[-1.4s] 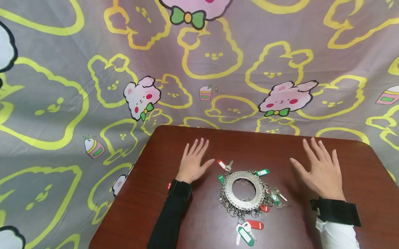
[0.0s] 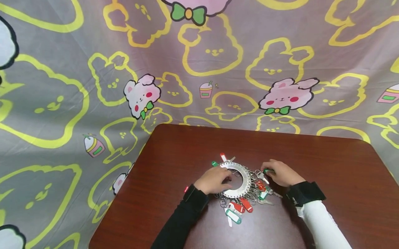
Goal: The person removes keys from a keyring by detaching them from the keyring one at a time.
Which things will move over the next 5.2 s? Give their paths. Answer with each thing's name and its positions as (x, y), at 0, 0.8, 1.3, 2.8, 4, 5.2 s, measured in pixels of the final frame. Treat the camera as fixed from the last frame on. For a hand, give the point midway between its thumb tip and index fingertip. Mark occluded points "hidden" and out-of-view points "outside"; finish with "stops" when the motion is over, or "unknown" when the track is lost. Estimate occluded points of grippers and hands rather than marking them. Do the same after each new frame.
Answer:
large metal key organizer ring with tagged keys: (233, 180) (228, 172) (225, 174) stops
key with green tag: (266, 172) hidden hidden (257, 173) hidden (249, 169)
key with red tag: (261, 185) (256, 187) (255, 187) (249, 186) (247, 187) (244, 188)
key with green and white tag: (263, 197) (255, 197) (254, 198) (247, 197) stops
left hand: (232, 184) (253, 176) (251, 171) (250, 165) stops
right hand: (264, 174) (259, 172) (252, 169) (252, 165) (253, 164) (253, 162)

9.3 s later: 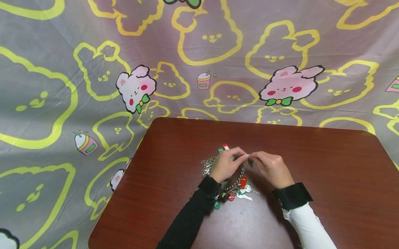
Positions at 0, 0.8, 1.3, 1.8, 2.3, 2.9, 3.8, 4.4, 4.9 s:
key with green tag: (251, 163) hidden hidden (248, 167) (248, 167) (247, 168) (280, 158) (308, 161) (310, 161)
right hand: (251, 160) (248, 160) (248, 159) (248, 159) (248, 161) (248, 161) (285, 155) (314, 162) (246, 188)

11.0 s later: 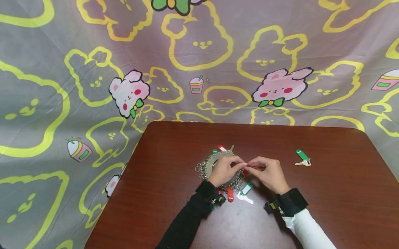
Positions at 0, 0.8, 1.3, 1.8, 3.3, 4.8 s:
key with red tag: (246, 173) (244, 176) (246, 177) (245, 177) (266, 166) (316, 178)
right hand: (246, 168) (245, 169) (245, 169) (245, 169) (269, 162) (243, 194)

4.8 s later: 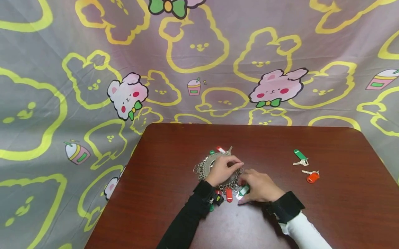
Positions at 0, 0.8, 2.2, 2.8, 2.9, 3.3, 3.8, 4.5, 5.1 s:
key with green and white tag: (244, 192) (255, 172) hidden hidden hidden (248, 168) (251, 171) (248, 168) (248, 169)
right hand: (241, 194) (249, 175) (248, 165) stops

